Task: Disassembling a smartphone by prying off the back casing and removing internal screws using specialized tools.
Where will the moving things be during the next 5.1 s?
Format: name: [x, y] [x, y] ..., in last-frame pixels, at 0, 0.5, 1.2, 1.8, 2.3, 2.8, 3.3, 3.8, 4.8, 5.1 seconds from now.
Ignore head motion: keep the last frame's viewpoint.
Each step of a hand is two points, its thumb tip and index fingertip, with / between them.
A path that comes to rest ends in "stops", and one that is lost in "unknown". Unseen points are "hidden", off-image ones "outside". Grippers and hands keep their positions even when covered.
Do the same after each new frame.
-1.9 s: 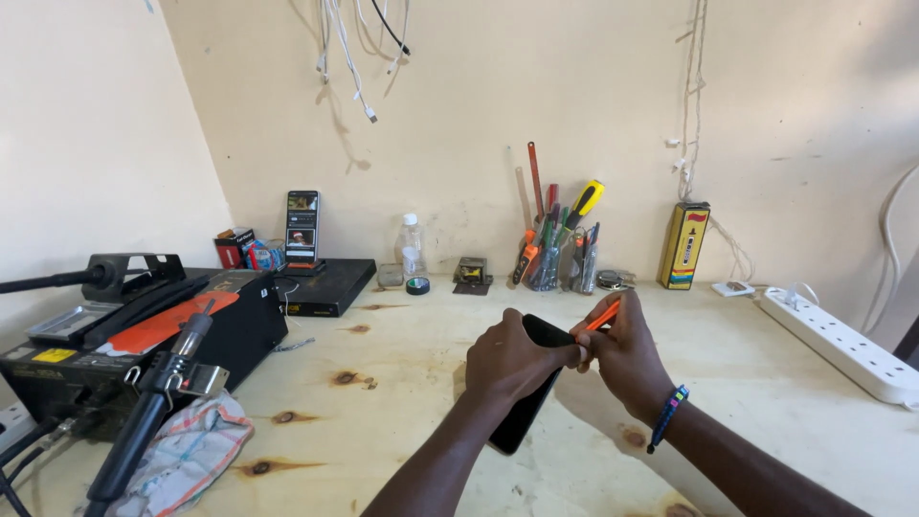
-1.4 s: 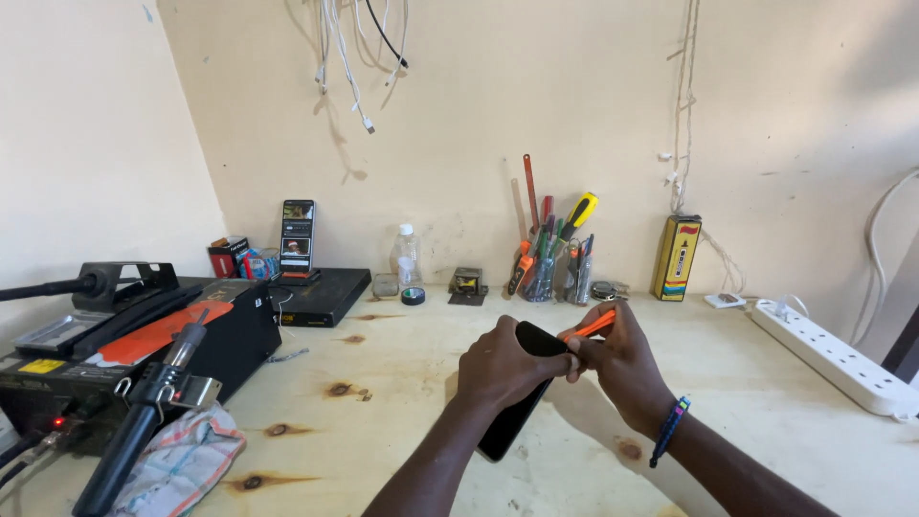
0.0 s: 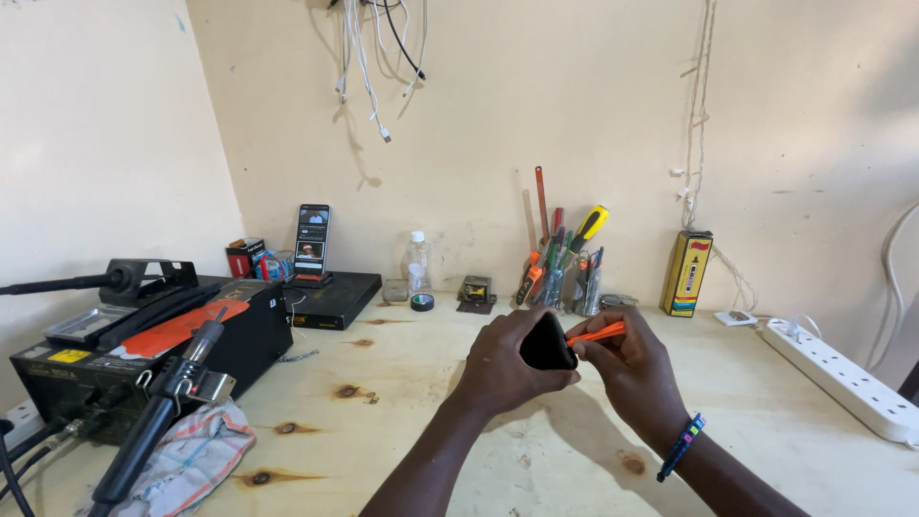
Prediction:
black smartphone: [540, 349] [549, 368] [546, 363] [548, 356] [548, 360] [547, 361] [549, 365] [552, 379] [530, 353] [518, 363]
orange pry tool: [600, 333] [600, 338] [608, 333] [608, 334] [604, 334] [604, 334] [603, 335] [603, 343] [606, 337] [578, 355]
left hand: [577, 379]/[556, 313] [584, 402]/[572, 346] [576, 402]/[553, 336] [570, 389]/[569, 325] [569, 395]/[568, 328] [577, 402]/[569, 334] [578, 404]/[570, 337] [578, 419]/[573, 350] [512, 317]/[512, 332] [521, 325]/[477, 337]
right hand: [579, 344]/[588, 335] [583, 345]/[588, 334] [588, 343]/[600, 334] [586, 345]/[594, 327] [582, 346]/[595, 330] [587, 348]/[592, 333] [583, 345]/[596, 336] [577, 361]/[594, 344] [577, 349]/[598, 336] [555, 367]/[565, 349]

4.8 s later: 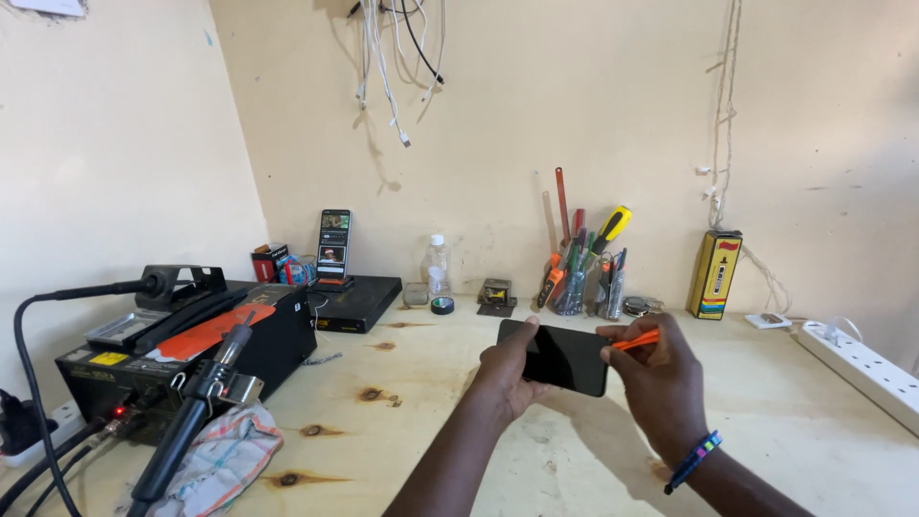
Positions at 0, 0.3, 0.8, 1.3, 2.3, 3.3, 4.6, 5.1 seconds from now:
black smartphone: [554, 356] [542, 366] [542, 369] [540, 373] [532, 359] [535, 374] [529, 361] [533, 365]
orange pry tool: [635, 340] [605, 358] stops
left hand: [536, 319]/[535, 335] [546, 327]/[499, 340] [541, 330]/[498, 345] [550, 339]/[490, 334] [531, 324]/[495, 339] [539, 343]/[490, 337] [530, 327]/[480, 340] [534, 329]/[478, 342]
right hand: [604, 352]/[626, 339] [581, 370]/[591, 352] [589, 366]/[601, 354] [587, 375]/[596, 364] [581, 364]/[590, 355] [592, 376]/[593, 369] [586, 372]/[583, 363] [583, 369]/[591, 363]

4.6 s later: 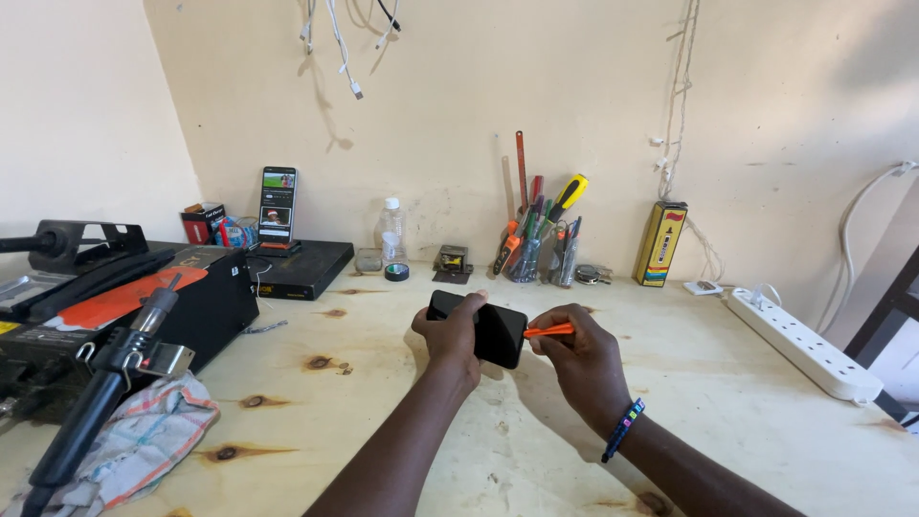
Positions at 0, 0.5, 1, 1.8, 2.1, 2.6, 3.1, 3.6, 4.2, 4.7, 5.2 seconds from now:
black smartphone: [482, 329] [486, 333] [491, 340] [494, 343] [497, 343] [499, 344] [499, 340] [511, 342] [528, 357] [527, 361] [534, 375]
orange pry tool: [550, 330] [552, 328] [556, 331] [559, 337] [559, 337] [556, 339] [553, 342] [557, 333] [576, 318] [582, 313] [598, 302]
left hand: [484, 295]/[434, 308] [489, 296]/[431, 310] [493, 306]/[435, 309] [501, 313]/[440, 302] [501, 315]/[441, 300] [508, 317]/[447, 296] [514, 318]/[455, 286] [514, 283]/[496, 273] [546, 296]/[533, 277] [549, 304]/[540, 281] [558, 316]/[551, 294]
right hand: [538, 339]/[535, 330] [535, 337]/[543, 330] [540, 343]/[545, 330] [542, 352]/[546, 337] [542, 353]/[547, 338] [540, 355]/[547, 344] [536, 357]/[543, 347] [536, 347]/[546, 336] [554, 328]/[563, 316] [554, 325]/[571, 310] [571, 312]/[586, 300]

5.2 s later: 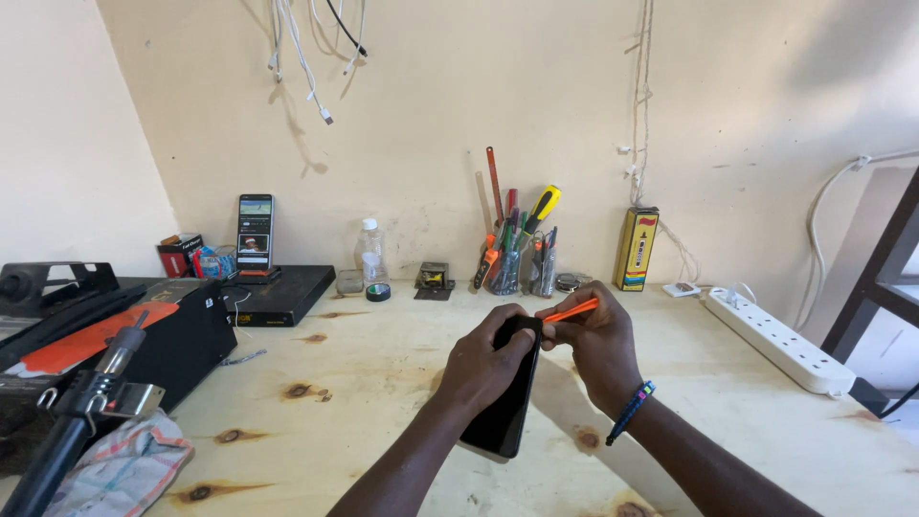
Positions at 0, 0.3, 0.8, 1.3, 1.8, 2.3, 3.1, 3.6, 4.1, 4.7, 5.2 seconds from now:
black smartphone: [510, 389] [507, 389] [460, 342] [461, 333] [471, 330] [477, 328] [509, 355] [510, 357] [516, 360] [500, 360] [499, 367]
orange pry tool: [570, 312] [568, 309] [527, 360] [516, 360] [523, 360] [520, 357] [567, 314] [570, 319] [576, 318] [567, 314] [567, 307]
left hand: [529, 328]/[523, 306] [553, 351]/[532, 313] [465, 295]/[461, 308] [480, 314]/[440, 291] [497, 321]/[456, 283] [502, 322]/[473, 286] [539, 382]/[495, 298] [523, 386]/[490, 299] [529, 393]/[496, 304] [532, 378]/[487, 303] [538, 381]/[487, 308]
right hand: [544, 323]/[559, 310] [542, 320]/[555, 307] [512, 361]/[501, 358] [516, 374]/[480, 356] [512, 378]/[482, 345] [519, 372]/[493, 341] [549, 317]/[532, 298] [551, 322]/[536, 298] [554, 325]/[537, 305] [564, 285]/[540, 313] [542, 321]/[548, 310]

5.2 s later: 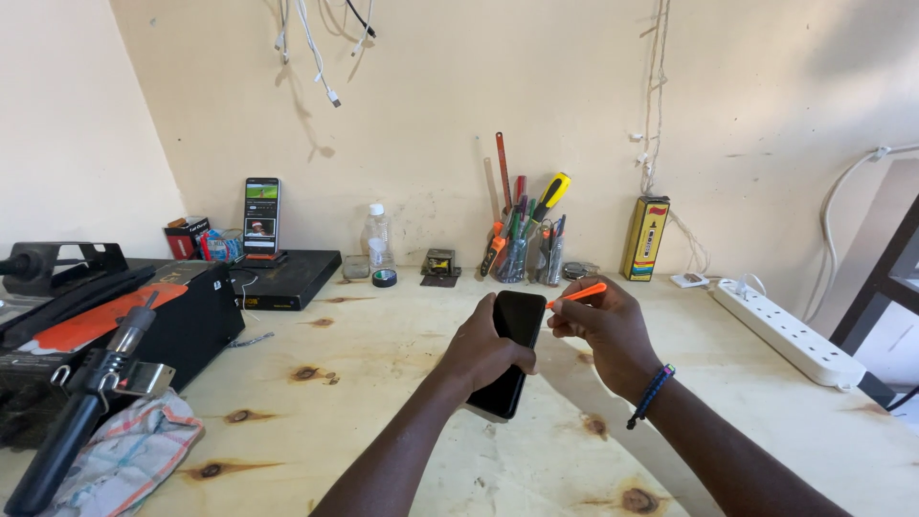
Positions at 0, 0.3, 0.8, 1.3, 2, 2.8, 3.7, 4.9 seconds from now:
black smartphone: [508, 352] [510, 352] [503, 365] [498, 375] stops
orange pry tool: [579, 294] [575, 301] [569, 310] [566, 321] [572, 309] [566, 313] stops
left hand: [548, 367]/[497, 294] [541, 372]/[502, 306] [525, 389]/[502, 324] [517, 397]/[500, 345] [521, 396]/[502, 334] [517, 392]/[497, 340] [519, 400]/[500, 347] [522, 394]/[497, 349]
right hand: [553, 308]/[559, 297] [546, 312]/[555, 302] [539, 327]/[555, 319] [541, 340]/[552, 330] [557, 318]/[563, 309] [548, 321]/[554, 309] [543, 332]/[550, 321] [547, 328]/[558, 321]

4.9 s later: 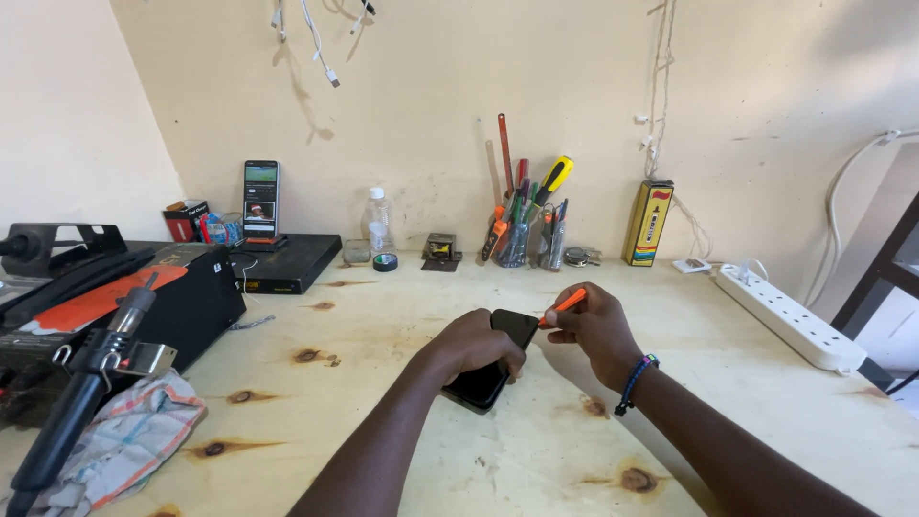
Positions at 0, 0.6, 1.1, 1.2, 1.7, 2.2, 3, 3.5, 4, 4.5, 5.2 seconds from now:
black smartphone: [491, 360] [492, 364] [492, 364] [492, 364] [490, 365] [519, 309] [511, 300] [504, 311] [504, 325] [503, 333] [498, 337]
orange pry tool: [566, 304] [561, 307] [560, 307] [560, 307] [562, 303] [571, 288] [568, 292] [570, 284] [571, 276] [569, 279] [564, 284]
left hand: [520, 378]/[496, 333] [519, 391]/[498, 342] [522, 387]/[496, 334] [520, 387]/[496, 334] [522, 390]/[505, 336] [521, 348]/[512, 258] [497, 333]/[499, 256] [514, 336]/[486, 242] [525, 338]/[509, 252] [528, 330]/[512, 262] [533, 317]/[508, 265]
right hand: [546, 313]/[558, 305] [540, 324]/[550, 314] [542, 324]/[549, 313] [543, 325]/[550, 313] [540, 319]/[548, 305] [537, 303]/[539, 286] [549, 309]/[541, 288] [552, 296]/[569, 260] [556, 284]/[573, 262] [553, 288]/[569, 269] [547, 293]/[561, 276]

